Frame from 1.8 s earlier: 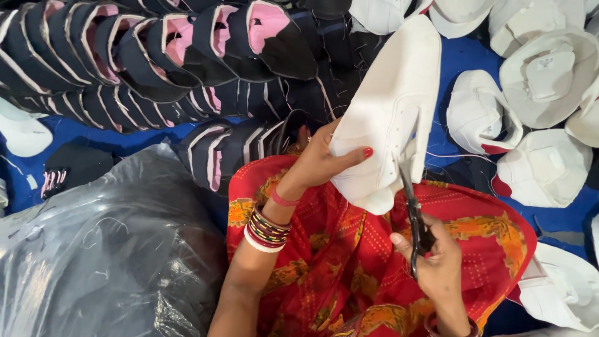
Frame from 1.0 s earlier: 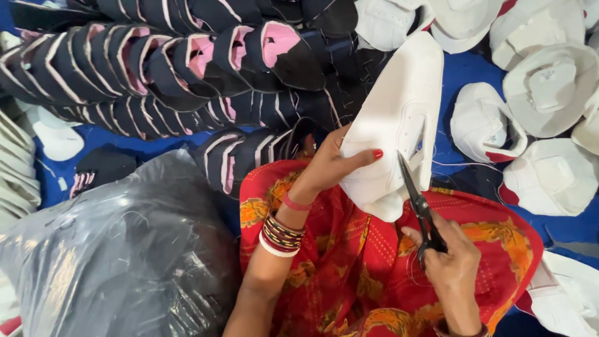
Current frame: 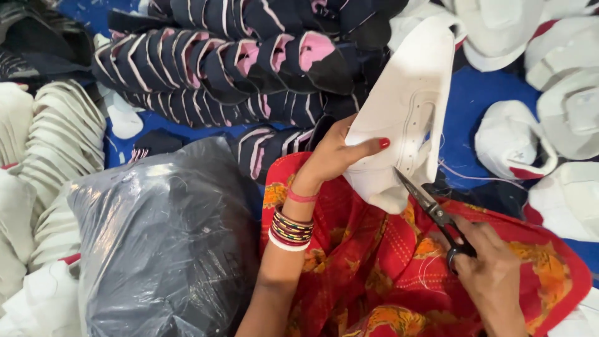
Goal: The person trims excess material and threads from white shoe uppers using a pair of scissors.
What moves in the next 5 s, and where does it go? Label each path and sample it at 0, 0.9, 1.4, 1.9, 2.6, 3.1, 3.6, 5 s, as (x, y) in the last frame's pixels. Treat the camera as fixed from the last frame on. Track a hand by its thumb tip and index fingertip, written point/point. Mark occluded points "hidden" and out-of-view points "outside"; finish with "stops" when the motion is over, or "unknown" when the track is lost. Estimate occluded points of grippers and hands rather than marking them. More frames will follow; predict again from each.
black-handled scissors: (438, 215) (454, 102) (432, 119) (439, 130) (435, 132) (434, 136) (465, 116) (431, 127)
white shoe upper with red heel tab: (402, 117) (375, 49) (370, 50) (352, 43) (358, 52) (367, 53) (430, 143) (408, 89)
left hand: (383, 146)/(388, 122) (347, 89)/(352, 72) (350, 94)/(350, 80) (336, 88)/(335, 71) (339, 97)/(340, 77) (344, 99)/(346, 83) (375, 148)/(396, 140) (397, 129)/(396, 93)
right hand: (450, 243)/(457, 218) (433, 129)/(454, 113) (419, 141)/(436, 120) (424, 155)/(436, 136) (430, 159)/(435, 141) (428, 161)/(438, 141) (480, 134)/(439, 140) (440, 150)/(446, 127)

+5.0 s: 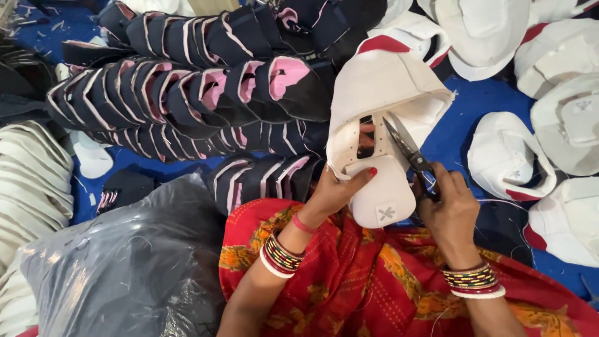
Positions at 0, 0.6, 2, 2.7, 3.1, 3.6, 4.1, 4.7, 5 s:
black-handled scissors: (417, 163) (419, 165) (415, 164) (419, 168) (425, 166) (411, 177) stops
white shoe upper with red heel tab: (384, 126) (379, 128) (388, 134) (383, 136) (396, 141) (398, 139) (394, 139) (399, 139) (402, 146)
left hand: (375, 174)/(370, 132) (372, 178)/(369, 142) (381, 182)/(375, 154) (380, 185)/(372, 135) (382, 189)/(382, 145) (375, 181)/(378, 159) (375, 182)/(377, 156) (377, 184)/(378, 158) (379, 190)/(382, 157)
right hand: (431, 189)/(434, 164) (432, 194)/(435, 167) (423, 191)/(433, 168) (421, 196)/(427, 171) (438, 199)/(433, 171) (431, 202)/(428, 176) stops

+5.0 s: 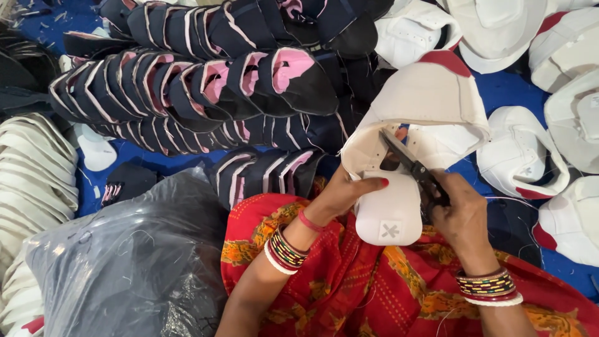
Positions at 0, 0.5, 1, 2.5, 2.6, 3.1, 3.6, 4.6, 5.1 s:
black-handled scissors: (417, 170) (431, 164) (434, 161) (420, 173) (412, 175) (406, 158) (421, 167) (529, 170) (447, 168)
white shoe upper with red heel tab: (410, 139) (411, 136) (415, 141) (408, 136) (407, 133) (413, 131) (390, 125) (394, 110) (395, 119)
left hand: (385, 184)/(389, 150) (382, 182)/(386, 148) (382, 186)/(392, 148) (374, 178)/(382, 153) (374, 173)/(376, 132) (376, 178)/(385, 152) (365, 164)/(368, 137) (385, 161)/(358, 115) (381, 173)/(357, 118)
right hand: (442, 198)/(434, 171) (447, 197)/(440, 171) (441, 191)/(436, 167) (405, 202)/(411, 191) (402, 200)/(408, 188) (398, 182)/(407, 166) (399, 182)/(411, 178) (483, 182)/(507, 174) (418, 183)/(453, 174)

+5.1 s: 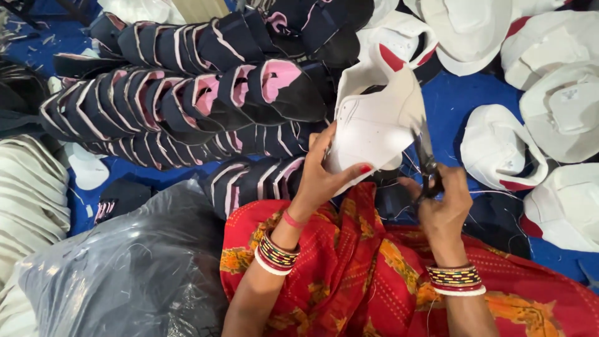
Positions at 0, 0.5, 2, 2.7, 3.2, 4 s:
black-handled scissors: (427, 164) (454, 158) (447, 174) (480, 167) (525, 167) (506, 165)
white shoe upper with red heel tab: (376, 120) (374, 127) (354, 119) (403, 153) (429, 153) (429, 140)
left hand: (367, 171)/(342, 121) (367, 172)/(357, 135) (355, 156)/(336, 126) (395, 190)/(388, 152) (366, 169)/(364, 141) (364, 176)/(357, 131)
right hand: (402, 180)/(433, 169) (420, 182)/(422, 170) (411, 184)/(427, 182) (432, 180)/(443, 166) (471, 184)/(482, 165) (464, 177)/(465, 176)

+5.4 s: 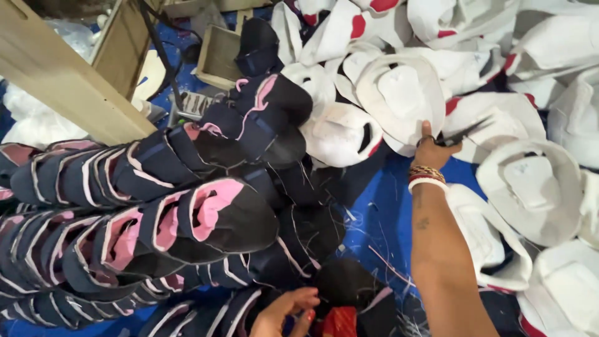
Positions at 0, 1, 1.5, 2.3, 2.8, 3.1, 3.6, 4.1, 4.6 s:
black-handled scissors: (457, 139) (377, 232) (392, 261) outside outside outside outside outside outside
white shoe upper with red heel tab: (402, 98) (273, 262) outside outside outside outside outside outside outside
left hand: (306, 311)/(311, 288) (251, 295)/(229, 268) unknown
right hand: (426, 126)/(463, 138) (361, 228)/(372, 215) unknown

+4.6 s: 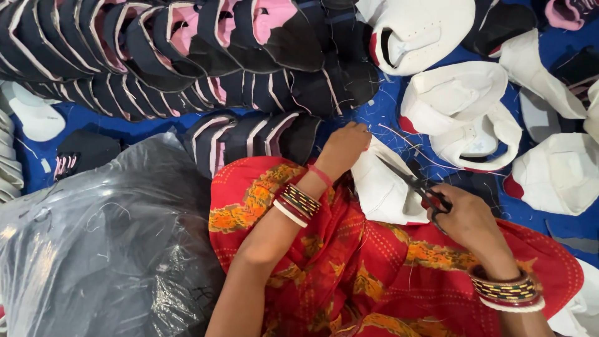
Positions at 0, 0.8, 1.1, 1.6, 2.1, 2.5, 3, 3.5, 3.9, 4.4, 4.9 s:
black-handled scissors: (417, 186) (422, 170) (476, 160) (468, 149) (472, 143) (472, 146) (516, 140) (568, 143) (549, 132) (439, 177) (426, 186)
white shoe upper with red heel tab: (386, 185) (388, 172) (408, 105) (381, 64) (399, 88) (405, 98) (437, 123) (451, 109) (430, 85) (445, 117) (437, 133)
left hand: (361, 145)/(366, 145) (371, 152)/(352, 144) (365, 113)/(366, 87) (330, 83)/(329, 56) (334, 92)/(336, 65) (344, 112)/(347, 68) (370, 140)/(389, 138) (373, 121)/(408, 127) (404, 146)/(414, 111) (386, 147)/(393, 125) (383, 149)/(390, 138)
right hand: (430, 213)/(431, 195) (408, 191)/(414, 185) (434, 184)/(447, 176) (427, 172)/(444, 164) (478, 157)/(437, 141) (453, 162)/(444, 143) (480, 152)/(486, 134) (477, 155)/(523, 137) (483, 147)/(533, 132) (449, 209)/(460, 180) (429, 214)/(442, 191)

